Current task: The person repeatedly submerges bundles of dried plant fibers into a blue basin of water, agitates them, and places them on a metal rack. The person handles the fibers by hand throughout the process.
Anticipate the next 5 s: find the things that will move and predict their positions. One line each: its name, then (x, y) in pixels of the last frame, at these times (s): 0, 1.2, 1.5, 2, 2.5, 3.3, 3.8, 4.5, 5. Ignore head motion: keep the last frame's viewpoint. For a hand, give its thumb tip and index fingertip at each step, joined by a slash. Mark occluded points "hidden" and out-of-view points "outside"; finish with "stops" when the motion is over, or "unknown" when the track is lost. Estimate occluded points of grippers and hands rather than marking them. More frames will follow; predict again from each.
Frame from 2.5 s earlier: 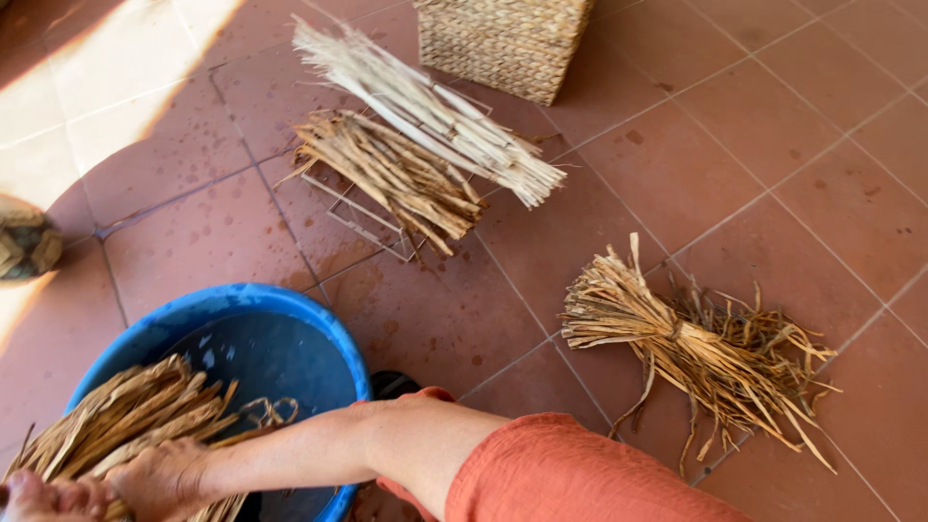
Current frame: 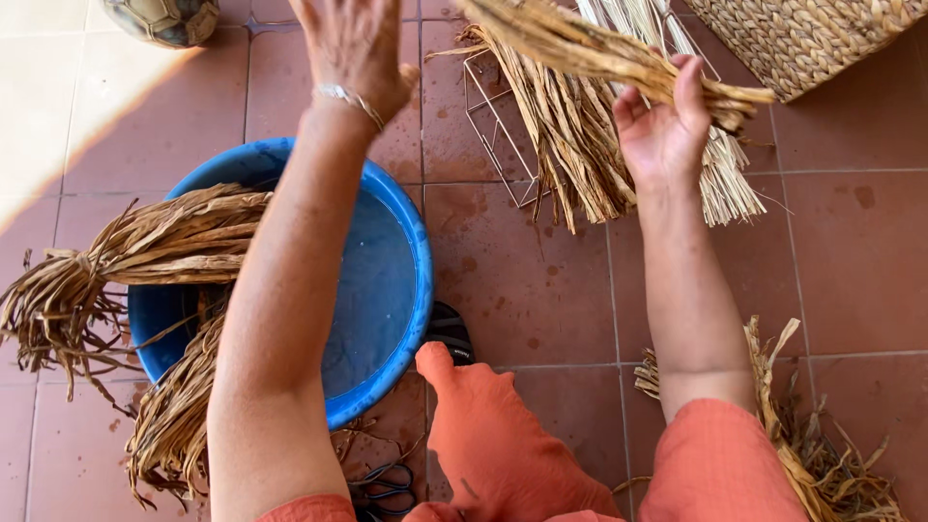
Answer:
bundle of tan plant fibers: (609, 55) (587, 122) (587, 122) hidden hidden hidden hidden hidden hidden
thin bunch of long tan fiber strands: hidden hidden hidden hidden (289, 307) (356, 298) (355, 311) (366, 266) (371, 279)
left hand: (408, 76)/outside (402, 332)/(399, 317) (372, 336)/(367, 323) (311, 324)/(301, 315) (258, 312)/(256, 307) (350, 280)/(359, 280) (355, 264)/(372, 275) (359, 285)/(373, 292) (360, 330)/(361, 333)
right hand: (688, 69)/(665, 76) (631, 199)/(611, 196) (610, 173)/(594, 172) (363, 267)/(367, 263) (338, 296)/(342, 291) (348, 265)/(348, 264) (342, 261)/(346, 273) (350, 168)/(346, 179) (356, 180)/(353, 191)

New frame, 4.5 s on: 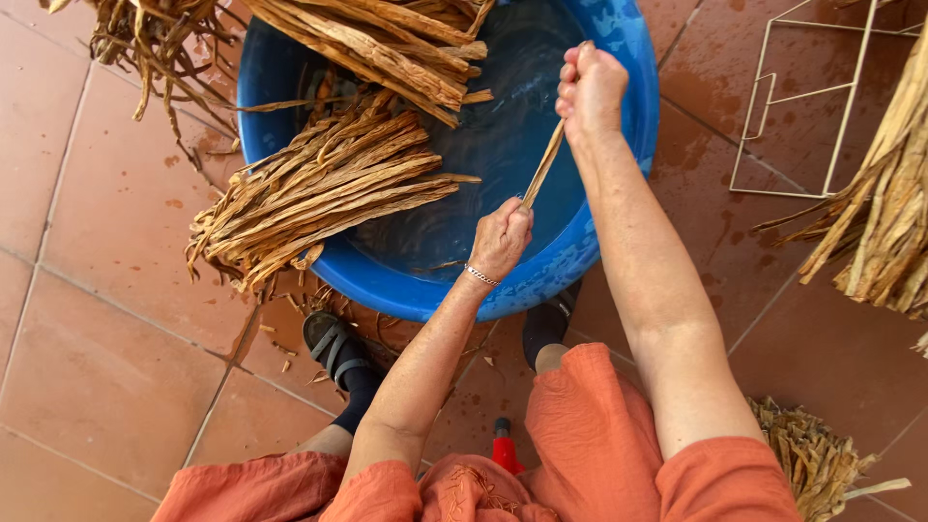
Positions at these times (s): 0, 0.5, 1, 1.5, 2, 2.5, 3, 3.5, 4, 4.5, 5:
thin bunch of long tan fiber strands: (534, 188) (520, 197) (541, 230) (521, 220) (525, 222) (541, 165) (568, 139) (608, 122) (552, 207) (538, 215) (532, 203)
left hand: (519, 213)/(526, 228) (471, 241)/(468, 242) (417, 190)/(414, 181) (512, 174)/(510, 175) (516, 158)/(524, 180) (535, 184)/(532, 185) (525, 219)/(519, 224) (474, 271)/(470, 270) (437, 240)/(430, 231) (440, 176)/(436, 176) (512, 158)/(517, 167)
right hand: (593, 39)/(578, 53) (589, 61)/(574, 74) (505, 152)/(504, 161) (507, 150)/(504, 155) (508, 145)/(502, 157) (568, 78)/(557, 90) (659, 13)/(641, 21) outside (513, 148)/(507, 150) (510, 143)/(505, 142) (512, 143)/(506, 151)

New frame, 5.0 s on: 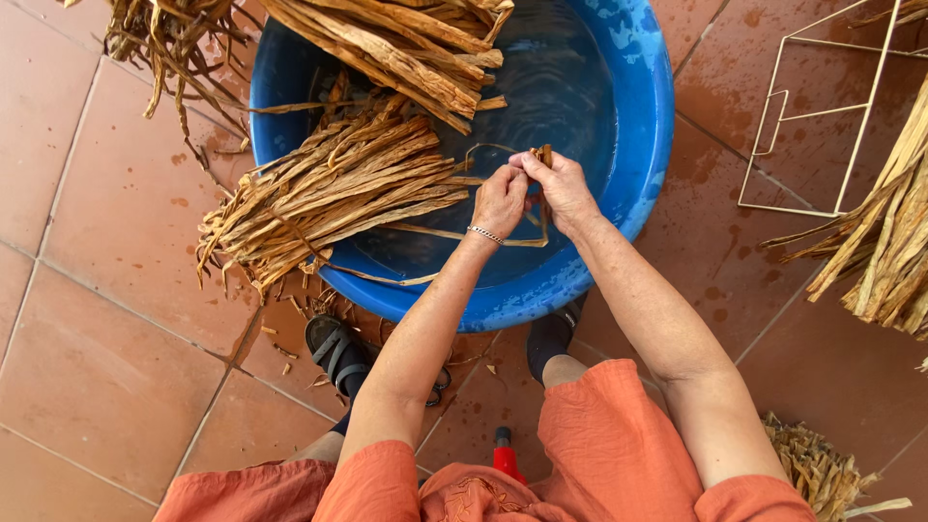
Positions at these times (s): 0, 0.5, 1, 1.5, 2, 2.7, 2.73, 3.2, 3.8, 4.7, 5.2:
thin bunch of long tan fiber strands: (544, 218) (569, 185) (635, 156) (564, 205) (554, 224) (558, 177) (563, 173) (610, 150) (558, 200) (508, 236) (518, 213)
left hand: (525, 172)/(530, 181) (536, 226)/(540, 233) (482, 273)/(478, 276) (439, 248)/(442, 240) (472, 186)/(472, 183) (552, 180)/(550, 187) (553, 186)/(552, 192) (510, 259)/(506, 265) (445, 256)/(446, 251) (444, 200)/(434, 194) (502, 172)/(504, 181)
right hand: (525, 156)/(519, 164) (630, 77)/(615, 94) (791, 30)/(765, 43) (544, 131)/(539, 132) (519, 168)/(518, 155) (577, 110)/(564, 119) (587, 106)/(573, 114) (725, 33)/(704, 42) (549, 129)/(548, 126) (481, 170)/(481, 169) (524, 156)/(509, 147)

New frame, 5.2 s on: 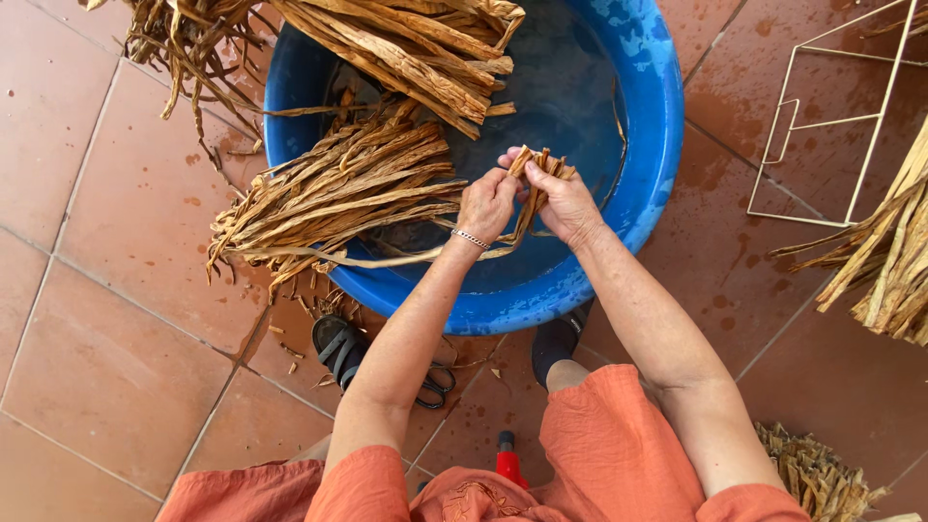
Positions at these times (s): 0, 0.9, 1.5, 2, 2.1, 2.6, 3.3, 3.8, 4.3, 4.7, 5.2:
thin bunch of long tan fiber strands: (525, 218) (605, 158) (569, 179) (556, 208) (570, 214) (553, 215) (609, 171) (637, 153) (574, 181) (553, 213) (542, 211)
left hand: (510, 177)/(512, 185) (526, 263)/(524, 271) (455, 253)/(453, 244) (431, 194)/(429, 192) (450, 193)/(447, 190) (528, 183)/(532, 184) (553, 225)/(550, 229) (501, 264)/(498, 263) (470, 273)/(457, 258) (430, 192)/(428, 184) (493, 193)/(489, 195)
right hand: (532, 162)/(517, 153) (710, 49)/(700, 53) (573, 124)/(567, 122) (520, 179)/(521, 175) (531, 154)/(527, 158) (540, 157)/(533, 156) (705, 68)/(692, 76) (813, 52)/(796, 50) (589, 102)/(589, 105) (512, 202)/(521, 190) (537, 161)/(519, 156)

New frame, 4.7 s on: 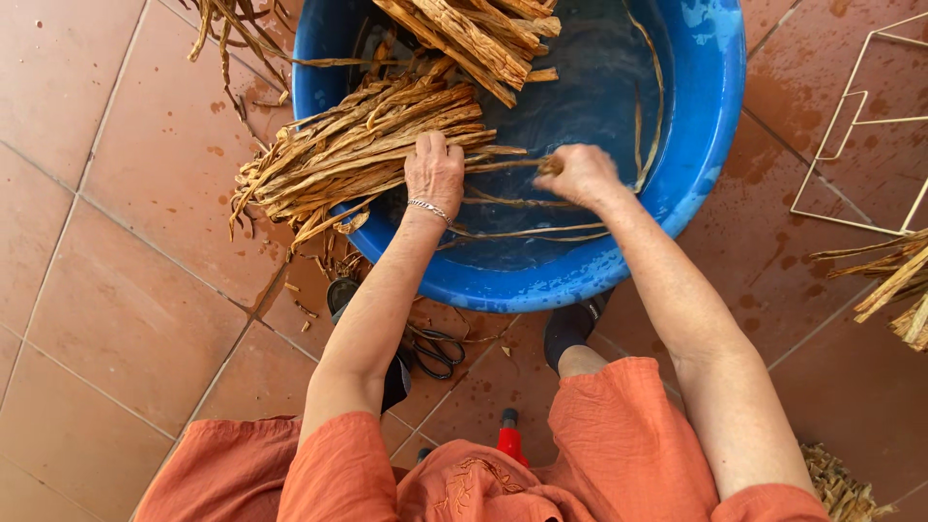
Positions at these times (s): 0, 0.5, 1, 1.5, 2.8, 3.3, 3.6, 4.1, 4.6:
thin bunch of long tan fiber strands: (580, 196) (571, 193) (591, 175) (594, 159) (722, 113) (718, 96) (625, 157) (582, 195) (575, 199)
left hand: (454, 162)/(453, 155) (520, 170)/(516, 171) (581, 150)/(577, 150) (574, 173)/(572, 178) (507, 277)/(506, 277) (467, 215)/(462, 199) (475, 169)/(463, 170) (451, 179)/(458, 169) (559, 155)/(565, 166)
right hand: (538, 180)/(549, 169) (572, 139)/(553, 132) (591, 128)/(571, 126) (632, 77)/(615, 92) outside outside/(848, 8) (544, 150)/(546, 147) (538, 151)/(540, 146) (571, 139)/(557, 140)

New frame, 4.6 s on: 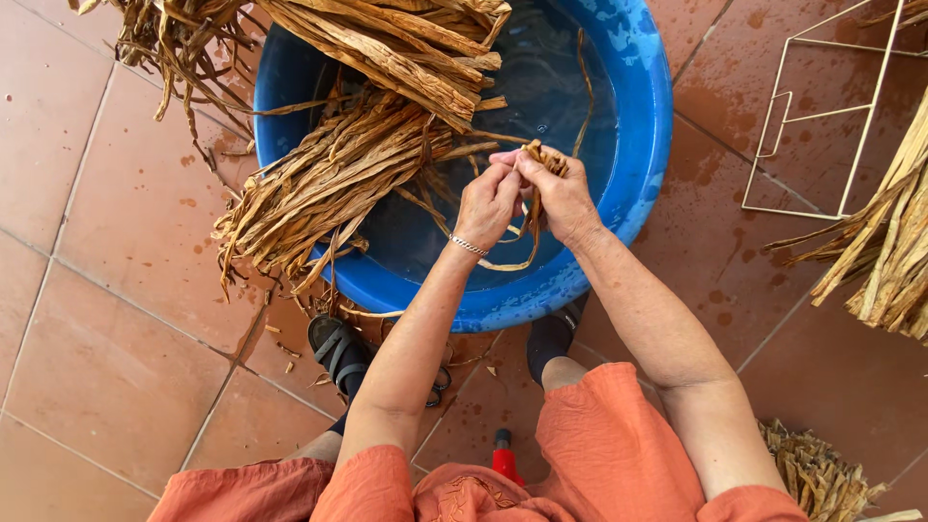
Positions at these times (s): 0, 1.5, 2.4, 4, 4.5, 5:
thin bunch of long tan fiber strands: (536, 210) (656, 121) (541, 212) (569, 166) (619, 142) hidden
left hand: (516, 171)/(524, 180) (490, 249)/(493, 256) (420, 158)/(415, 157) (545, 206)/(553, 225) (519, 263)/(522, 278) (455, 285)/(452, 272)
right hand: (524, 155)/(512, 157) (811, 4)/(799, 28) (500, 177)/(499, 174) (617, 56)/(599, 78) (735, 11)/(698, 23) unknown

